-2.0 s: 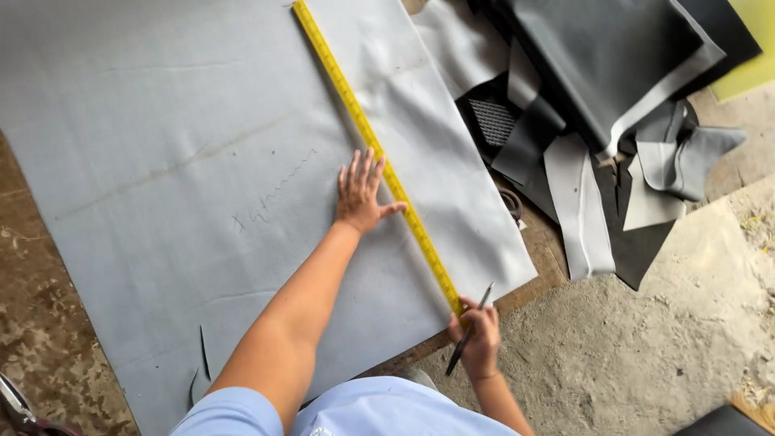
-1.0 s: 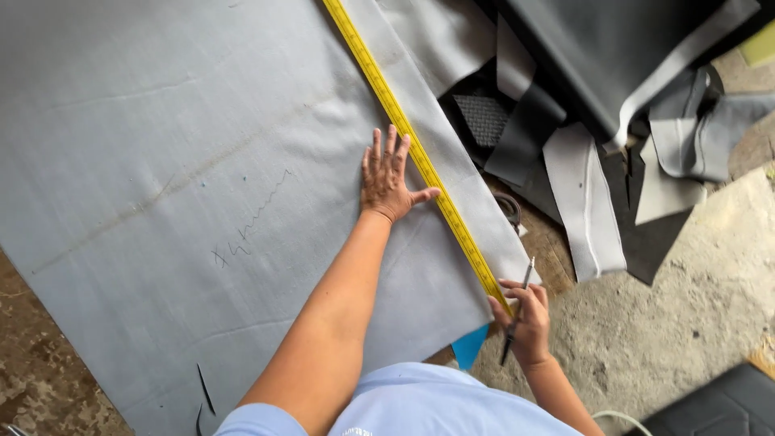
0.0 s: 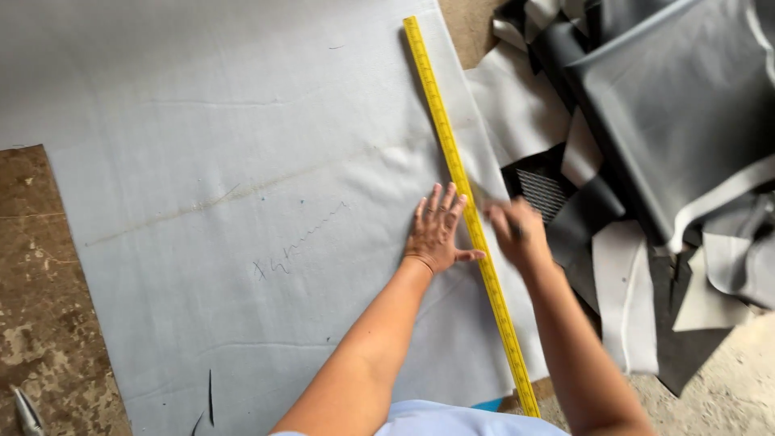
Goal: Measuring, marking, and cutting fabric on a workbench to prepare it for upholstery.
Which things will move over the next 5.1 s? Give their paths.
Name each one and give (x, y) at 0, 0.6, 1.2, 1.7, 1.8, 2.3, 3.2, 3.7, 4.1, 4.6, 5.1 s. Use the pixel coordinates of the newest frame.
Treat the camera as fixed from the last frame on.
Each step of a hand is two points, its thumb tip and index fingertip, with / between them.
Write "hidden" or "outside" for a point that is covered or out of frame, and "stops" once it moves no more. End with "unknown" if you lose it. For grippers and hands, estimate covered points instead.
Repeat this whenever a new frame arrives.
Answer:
long yellow ruler: (470, 212) (449, 222) (521, 203) (523, 304) (520, 303) (516, 315) (527, 399) (597, 392) (484, 195) (560, 201) (406, 304)
black and silver pen: (506, 218) (519, 377) (560, 338) (530, 352) (526, 344) (523, 332) (559, 378) (583, 410) (548, 314) (632, 328) (430, 301)
grey-backed black fabric panel: (291, 230) (291, 230) (323, 233) (321, 247) (318, 249) (322, 256) (343, 354) (324, 368) stops
roll of grey upholstery fabric: hidden hidden (24, 236) (24, 236) (24, 236) outside (23, 338) (36, 259) (73, 149) stops
left hand: (484, 256)/(462, 194) (383, 298)/(359, 270) (176, 396)/(126, 416) (173, 397)/(133, 401) (176, 396)/(133, 402) (166, 421)/(157, 413) outside outside outside (259, 400)/(234, 394) (209, 357)/(180, 360)
right hand: (491, 213)/(487, 215) (502, 365)/(516, 365) (544, 334)/(558, 332) (522, 338)/(534, 344) (504, 329)/(526, 334) (505, 333)/(527, 327) outside (547, 395)/(581, 403) (513, 321)/(543, 302) (583, 329)/(621, 320) (408, 314)/(407, 298)

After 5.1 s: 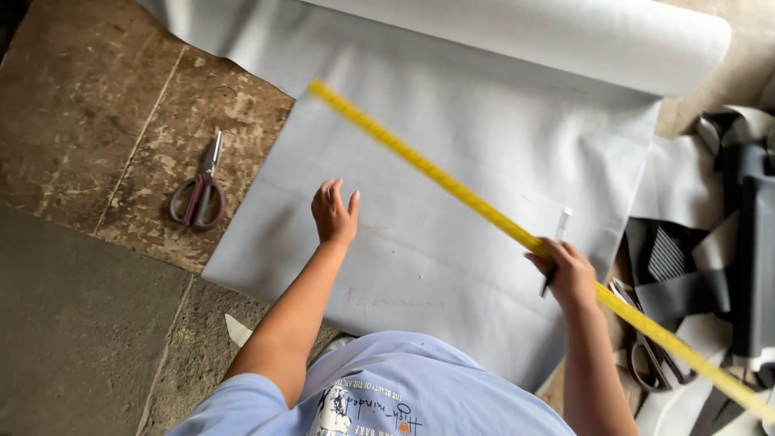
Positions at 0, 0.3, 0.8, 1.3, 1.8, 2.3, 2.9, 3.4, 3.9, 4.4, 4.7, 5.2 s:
long yellow ruler: (533, 245) (457, 187) (431, 184) (446, 177) (417, 160) (426, 159) (414, 155) (422, 158) (435, 169) (732, 279) (693, 314) (768, 233)
black and silver pen: (556, 252) (472, 185) (608, 280) (600, 247) (596, 243) (521, 171) (386, 126) (605, 232) (558, 304) (666, 408) (644, 314) (626, 314)
maroon-handled scissors: (203, 183) (203, 183) (203, 183) (203, 183) (203, 183) (203, 183) (203, 183) (203, 183) (211, 172) (222, 182) (282, 192) (664, 261)
left hand: (357, 193)/(340, 180) (332, 134)/(296, 117) (346, 139)/(320, 108) (334, 124)/(290, 101) (333, 125)/(295, 97) (335, 127)/(295, 94) (337, 122)/(295, 95) (338, 118)/(297, 94) (233, 174)/(188, 170) (247, 180)/(207, 170) (299, 195)/(291, 192) (669, 277)/(648, 245)
right hand: (528, 253)/(539, 239) (451, 193)/(456, 172) (574, 271)/(593, 260) (580, 238)/(589, 229) (572, 233)/(584, 227) (506, 155)/(511, 147) (370, 117)/(367, 116) (587, 205)/(586, 197) (537, 295)/(548, 297) (650, 390)/(669, 394) (648, 325)/(640, 301) (646, 296)/(645, 233)

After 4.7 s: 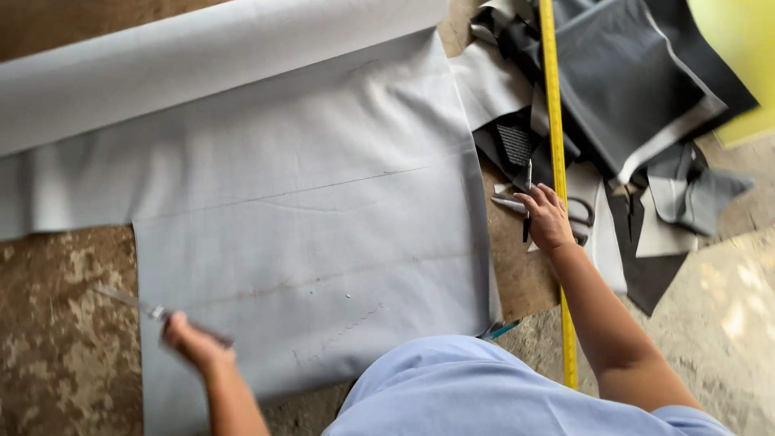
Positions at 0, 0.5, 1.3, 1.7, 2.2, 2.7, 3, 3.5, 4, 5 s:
long yellow ruler: (558, 176) (560, 83) stops
black and silver pen: (528, 200) (517, 208) (499, 219) stops
maroon-handled scissors: (167, 317) (500, 156) (545, 139) (515, 143) (495, 143) (465, 151) (447, 154) (412, 159) (365, 170) (260, 187)
grey-backed black fabric panel: (321, 297) (321, 297) (310, 300) (309, 296) (317, 305) (320, 310) (326, 312) (327, 309) (318, 304) hidden
left hand: (178, 311)/(174, 312) (505, 168)/(482, 152) (475, 175)/(463, 176) (473, 176)/(466, 177) (480, 178)/(473, 176) (488, 174)/(478, 174) (489, 179)/(479, 175) (498, 185)/(488, 184) (500, 208)/(491, 206) unknown
right hand: (534, 207)/(516, 194) (502, 193)/(473, 144) (536, 144)/(560, 150) (512, 153)/(512, 156) (499, 156)/(492, 154) (468, 161)/(466, 159) (448, 166)/(451, 164) (410, 172)/(422, 170) (361, 184)/(377, 178) (253, 203)/(272, 196)

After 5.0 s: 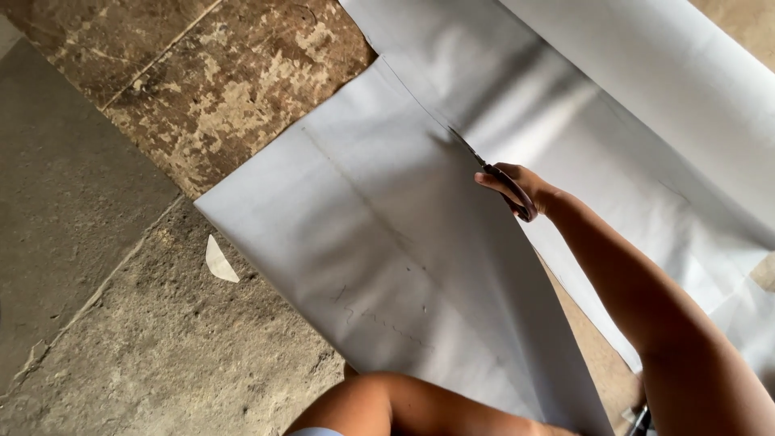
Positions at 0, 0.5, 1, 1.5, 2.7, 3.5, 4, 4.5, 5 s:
maroon-handled scissors: (490, 171) (435, 96) (514, 173) (518, 427) outside outside outside outside outside
grey-backed black fabric panel: hidden hidden (392, 261) (388, 258) (455, 242) (426, 208) (411, 183) (425, 193) (420, 200)
right hand: (476, 179)/(485, 187) (415, 104)/(437, 114) (493, 189)/(498, 170) (495, 430)/(518, 406) (582, 435)/outside (527, 424)/(552, 433) outside outside outside

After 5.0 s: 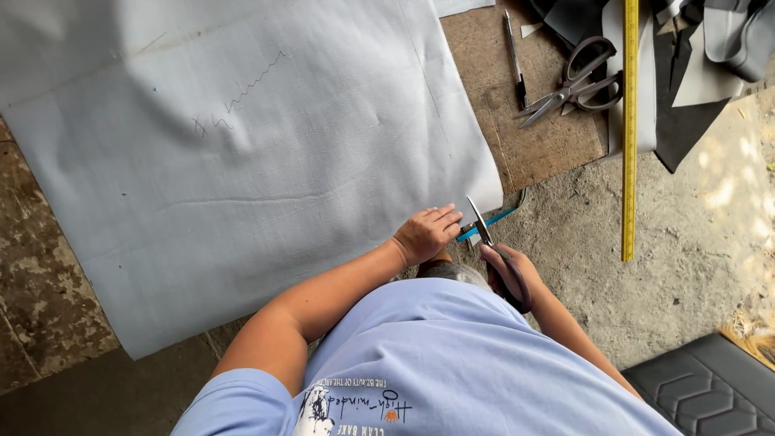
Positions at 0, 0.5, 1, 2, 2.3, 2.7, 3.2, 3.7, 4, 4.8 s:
maroon-handled scissors: (494, 251) (482, 226) (474, 203) (457, 171) (456, 160) (451, 146) (451, 121) (454, 98) (459, 89) (490, 63)
grey-backed black fabric panel: (248, 133) (251, 142) (250, 143) (254, 155) (257, 155) (256, 164) (260, 168) (261, 182) (260, 183) (244, 200)
left hand: (458, 225)/(454, 228) (459, 243)/(454, 246) (454, 255)/(456, 252) (439, 240)/(455, 216) (430, 248)/(451, 229) (423, 271)/(447, 256) (391, 282)/(416, 266) (358, 306)/(389, 280) (352, 325)/(382, 301) (300, 362)/(319, 325)
right hand: (481, 248)/(481, 264) (464, 220)/(468, 233) (457, 191)/(464, 205) (436, 154)/(446, 168) (433, 140)/(444, 153) (419, 126)/(433, 140) (434, 95)/(444, 121) (433, 70)/(443, 92) (444, 64)/(446, 95) (469, 40)/(474, 63)

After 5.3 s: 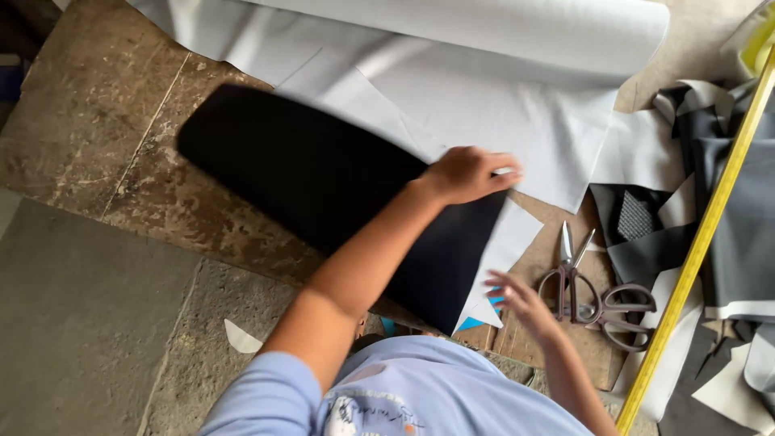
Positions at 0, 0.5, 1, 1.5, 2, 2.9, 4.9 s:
grey-backed black fabric panel: (345, 194) (398, 178) (423, 194) (567, 241) hidden hidden hidden
roll of grey upholstery fabric: (466, 27) (466, 27) (466, 27) (466, 27) (466, 27) (466, 27) outside
left hand: (513, 180)/(515, 169) (353, 213)/(322, 209) (393, 182)/(378, 149) (497, 226)/(508, 210) (415, 197)/(423, 189) (340, 188)/(346, 186) outside
right hand: (497, 285)/(495, 270) (478, 286)/(478, 291) (534, 249)/(549, 223) (656, 230)/(681, 222) unknown

